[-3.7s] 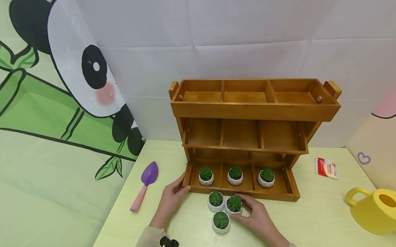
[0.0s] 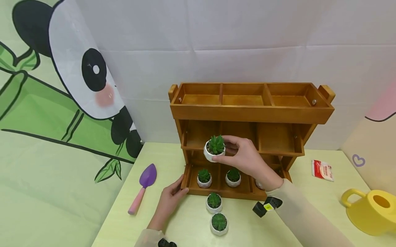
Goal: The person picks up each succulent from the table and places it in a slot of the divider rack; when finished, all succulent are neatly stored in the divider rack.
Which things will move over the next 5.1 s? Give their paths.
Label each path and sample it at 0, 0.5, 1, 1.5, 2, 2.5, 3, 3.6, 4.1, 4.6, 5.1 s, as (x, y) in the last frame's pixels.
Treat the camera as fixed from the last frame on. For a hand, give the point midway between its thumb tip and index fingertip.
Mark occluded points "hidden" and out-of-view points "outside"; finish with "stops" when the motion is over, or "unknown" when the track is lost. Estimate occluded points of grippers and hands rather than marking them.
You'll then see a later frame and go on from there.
succulent in white pot: (215, 149) (210, 138) (203, 136) (198, 134) (197, 135) (199, 137) (200, 137) (202, 138) stops
right hand: (210, 149) (205, 139) (195, 136) (190, 134) (191, 136) (192, 138) (194, 139) (198, 138) (203, 138) (209, 148) (214, 163)

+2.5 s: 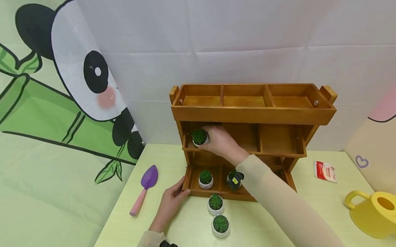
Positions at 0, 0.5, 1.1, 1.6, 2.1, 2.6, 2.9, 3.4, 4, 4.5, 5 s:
right hand: (193, 140) (195, 140) (199, 140) (204, 140) (210, 149) (215, 164) (216, 175) (222, 192) (226, 212) (220, 221) (216, 223)

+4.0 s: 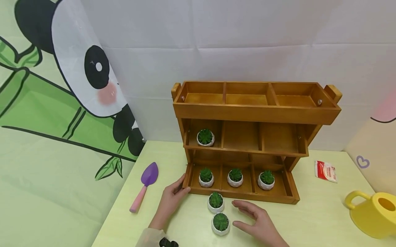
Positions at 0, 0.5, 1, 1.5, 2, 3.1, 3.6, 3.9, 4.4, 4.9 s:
succulent in white pot: (221, 223) (221, 223) (221, 223) (221, 223) (221, 223) (221, 224) (226, 218) (231, 210) (237, 188) (239, 166)
right hand: (227, 210) (220, 220) (216, 221) (214, 221) (213, 221) (214, 221) (219, 216) (224, 208) (230, 186) (233, 165)

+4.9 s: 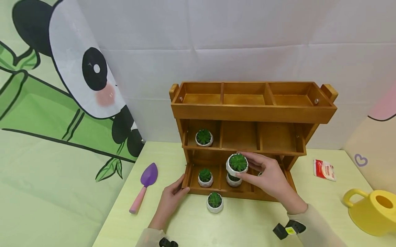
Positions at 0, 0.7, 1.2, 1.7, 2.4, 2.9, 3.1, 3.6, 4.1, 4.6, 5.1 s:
succulent in white pot: (237, 165) (240, 142) (240, 137) (236, 137) (235, 138) (237, 138) stops
right hand: (232, 164) (237, 142) (234, 137) (230, 136) (229, 137) (231, 139) (233, 139) (234, 140) (237, 143) (240, 156) (235, 177)

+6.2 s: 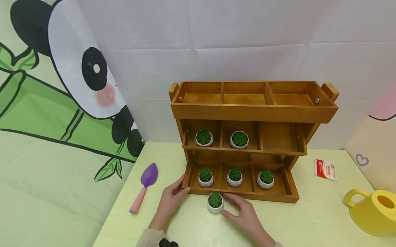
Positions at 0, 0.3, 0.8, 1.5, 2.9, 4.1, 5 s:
succulent in white pot: (215, 202) (214, 203) (211, 205) (211, 206) (238, 196) (273, 152) (278, 137)
right hand: (216, 202) (211, 203) (205, 204) (204, 204) (232, 194) (269, 152) (273, 136)

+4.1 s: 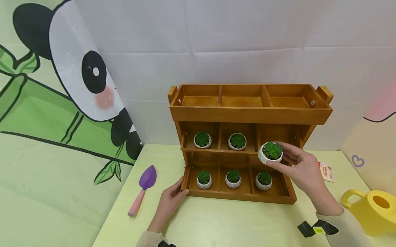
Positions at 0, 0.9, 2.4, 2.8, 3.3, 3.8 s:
succulent in white pot: (270, 153) (275, 139) (276, 142) stops
right hand: (266, 153) (270, 138) (270, 143) (270, 143) (276, 145) (285, 177)

